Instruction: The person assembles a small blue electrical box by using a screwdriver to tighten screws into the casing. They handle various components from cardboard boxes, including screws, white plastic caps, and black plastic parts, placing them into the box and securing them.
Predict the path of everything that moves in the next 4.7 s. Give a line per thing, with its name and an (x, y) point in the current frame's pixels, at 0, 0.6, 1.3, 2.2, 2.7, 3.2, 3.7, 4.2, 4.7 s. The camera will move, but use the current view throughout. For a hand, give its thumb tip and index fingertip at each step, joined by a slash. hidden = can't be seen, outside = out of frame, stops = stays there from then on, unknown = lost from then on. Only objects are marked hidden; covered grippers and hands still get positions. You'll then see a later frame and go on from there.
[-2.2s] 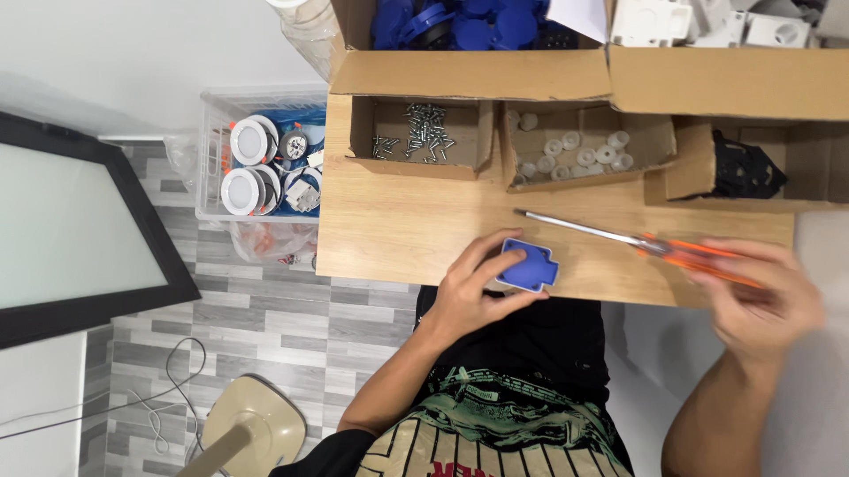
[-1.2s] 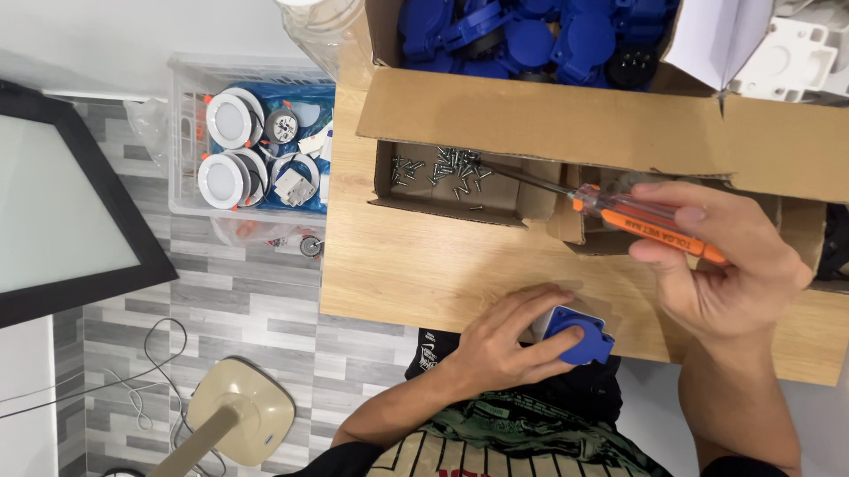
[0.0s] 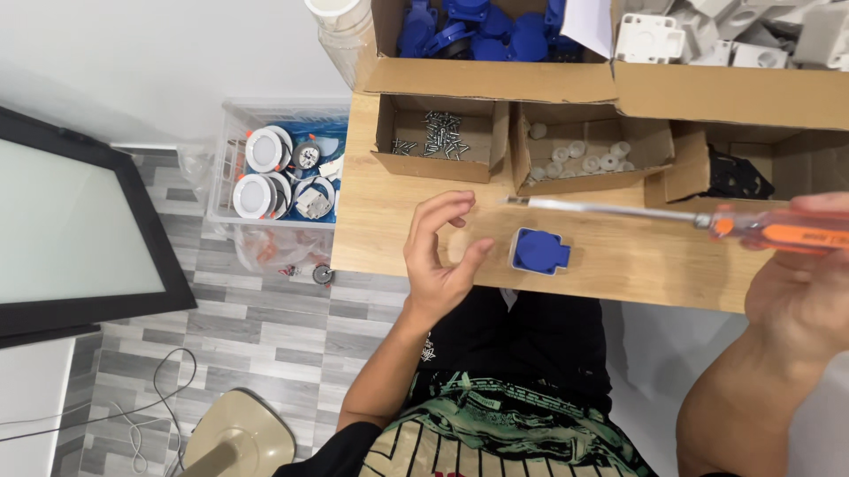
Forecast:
orange-handled screwdriver: (723, 224) (718, 273) (713, 270) (716, 211) (654, 201) (644, 192) (646, 208) (634, 202) (641, 214)
small silver screw: (515, 200) (508, 257) (514, 264) (608, 250) (595, 243) (591, 244) (590, 242) (586, 242) (596, 246)
left hand: (490, 239)/(471, 208) (509, 266)/(499, 264) (510, 267)/(511, 274) (558, 281)/(537, 231) (556, 272)/(539, 230) stops
right hand: outside/(793, 205) outside/(780, 272) outside (765, 186)/outside (666, 189)/(717, 126) (621, 188)/(687, 99) (673, 216)/(678, 119) (578, 214)/(631, 131) (634, 224)/(644, 164)

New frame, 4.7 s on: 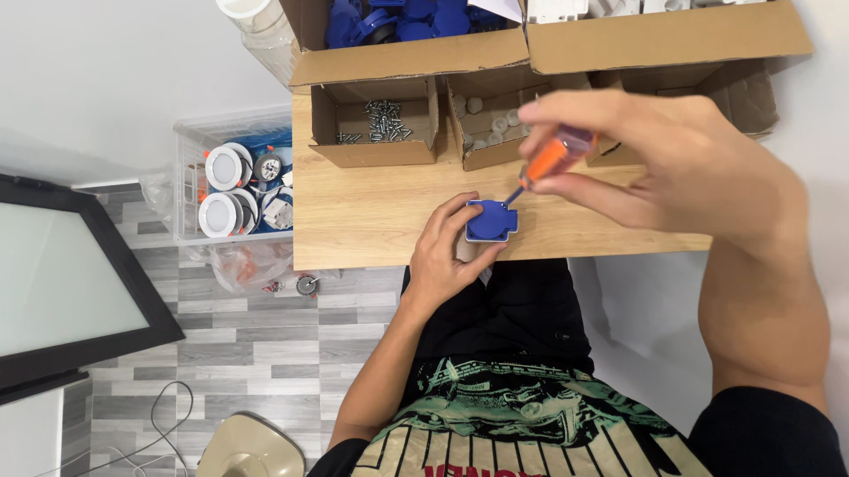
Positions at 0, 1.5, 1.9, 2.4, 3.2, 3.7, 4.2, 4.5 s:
right hand: (538, 180)/(528, 119) (552, 184)/(517, 119) (508, 168)/(533, 98) (561, 185)/(523, 130) (544, 185)/(505, 123) (485, 176)/(501, 121) (554, 174)/(511, 119) (517, 182)/(514, 125)

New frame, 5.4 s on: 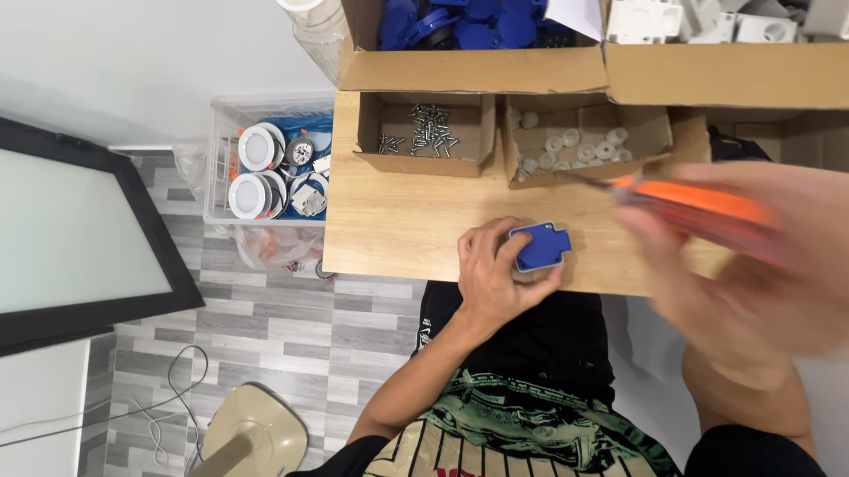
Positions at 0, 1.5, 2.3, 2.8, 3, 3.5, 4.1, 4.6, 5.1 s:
orange-handled screwdriver: (637, 193) (542, 142) (699, 274) (682, 363) (680, 394) (677, 406) (670, 367) (687, 329) (698, 290)
small silver screw: hidden hidden (503, 231) (504, 328) (501, 356) (502, 366) (504, 337) (525, 329) (562, 279)
left hand: (561, 260)/(529, 237) (552, 249)/(532, 228) (484, 275)/(475, 239) (499, 332)/(497, 317) (502, 348)/(502, 334) (498, 359)/(498, 354) (506, 340)/(503, 334) (521, 340)/(522, 340) (550, 294)/(544, 245)
right hand: (627, 193)/(688, 172) (569, 155)/(591, 145) (788, 303)/outside (764, 390)/(847, 399) (760, 427)/(840, 436) (753, 445)/(836, 451) (752, 403)/(834, 408) (778, 346)/outside (796, 313)/(769, 257)

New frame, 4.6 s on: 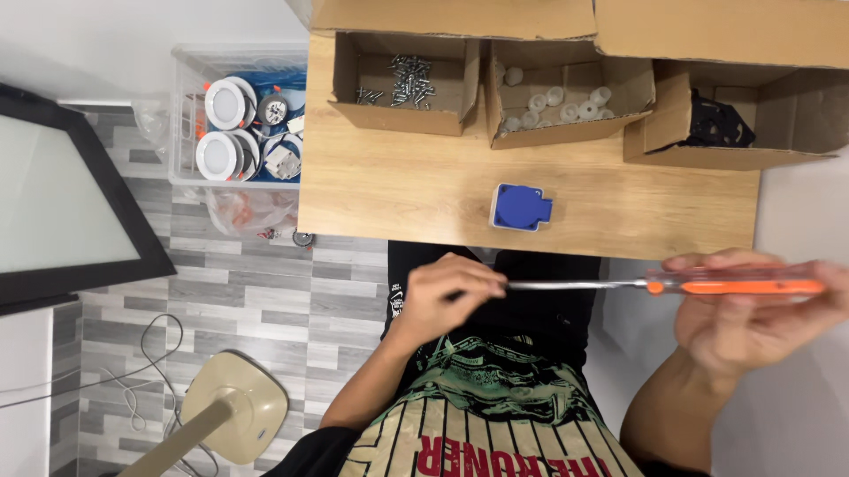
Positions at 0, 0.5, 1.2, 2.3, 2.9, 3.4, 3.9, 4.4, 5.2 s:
orange-handled screwdriver: (658, 284) (674, 239) (615, 211) (619, 232) (616, 232) (617, 234) (608, 240) (613, 237) (605, 248)
small silver screw: (504, 285) (543, 232) (537, 213) (545, 219) (547, 218) (549, 217) stops
left hand: (500, 295)/(501, 295) (530, 250)/(526, 200) (507, 236)/(533, 197) (516, 248)/(536, 213) stops
right hand: (741, 297)/(818, 275) (764, 257)/(743, 206) (679, 224)/(661, 175) (607, 256)/(687, 197) (620, 275)/(666, 194) (642, 272)/(666, 217) (566, 262)/(644, 224) (610, 285)/(656, 212) (649, 271)/(639, 259)

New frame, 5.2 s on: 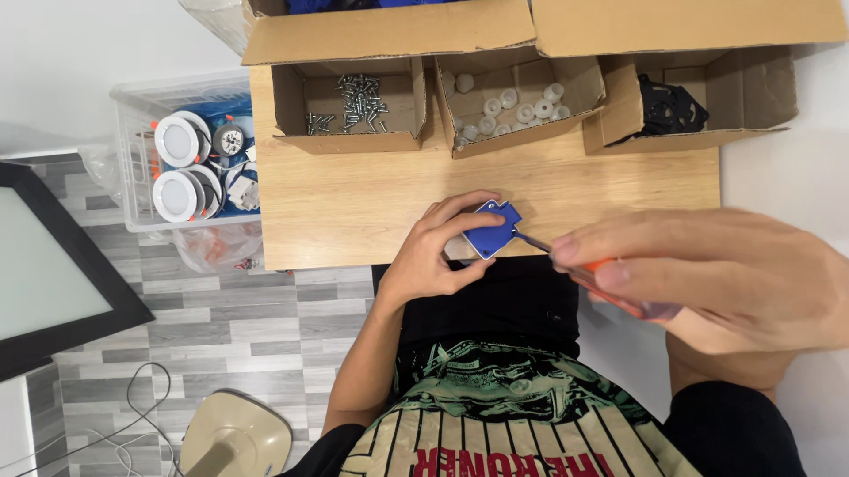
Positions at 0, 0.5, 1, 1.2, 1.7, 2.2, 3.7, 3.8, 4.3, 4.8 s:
orange-handled screwdriver: (568, 260) (557, 257) (559, 251) (566, 251) (561, 247) (557, 245) (557, 229) (556, 222) (556, 202) (548, 148)
small silver screw: (491, 205) (491, 205) (490, 205) (491, 205) (490, 206) (492, 205) (489, 205) (484, 205) (471, 209) (474, 213)
small silver screw: (513, 233) (514, 232) (518, 232) (520, 231) (523, 231) (526, 230) (529, 222) (528, 221) (505, 207) (506, 210)
left hand: (492, 258)/(503, 220) (492, 257)/(503, 221) (494, 257)/(502, 222) (493, 256)/(502, 221) (494, 257)/(502, 221) (494, 256)/(503, 222) (505, 259)/(502, 218) (505, 254)/(498, 219) (514, 245)/(486, 211) (511, 246)/(488, 212)
right hand: (614, 276)/(600, 272) (513, 291)/(567, 243) (540, 283)/(562, 239) (510, 264)/(564, 216) (612, 278)/(560, 253) (506, 250)/(562, 223) (533, 262)/(557, 209) (525, 249)/(560, 198) (541, 223)/(615, 181) (602, 166)/(609, 125)

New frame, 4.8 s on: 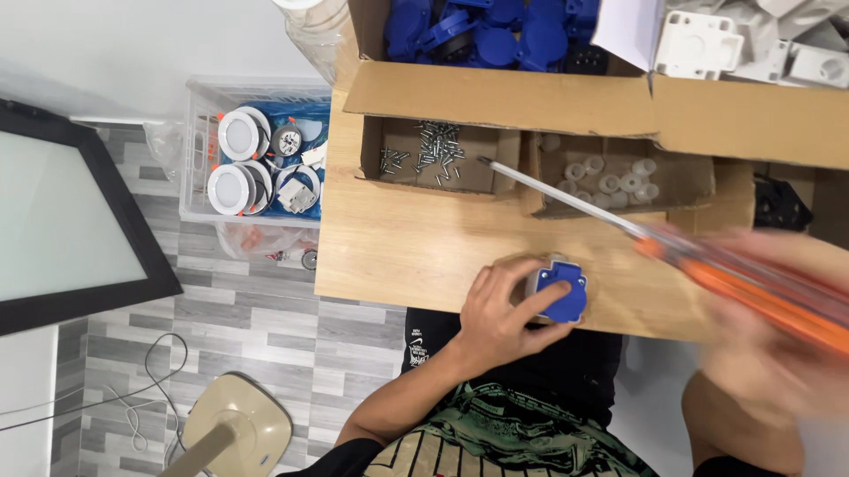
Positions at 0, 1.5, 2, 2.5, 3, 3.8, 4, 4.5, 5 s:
orange-handled screwdriver: (657, 244) (699, 295) (680, 369) (688, 406) (708, 430) (760, 395) (743, 390) (714, 383) (699, 379)
small silver screw: hidden (496, 220) (486, 331) (505, 355) (528, 389) (619, 375) (614, 371) (609, 362) (606, 353)
left hand: (579, 318)/(564, 283) (508, 302)/(501, 264) (490, 326)/(494, 308) (498, 340)/(503, 335) (516, 366)/(520, 360) (548, 334)/(592, 302) (543, 332)/(588, 294) (553, 335)/(575, 274) (554, 334)/(578, 268)
right hand: (723, 281)/(735, 236) (773, 339)/outside (758, 406)/(843, 404) (754, 439)/outside (778, 454)/outside (848, 422)/outside (830, 421)/outside (772, 409)/outside (674, 392)/(796, 374)

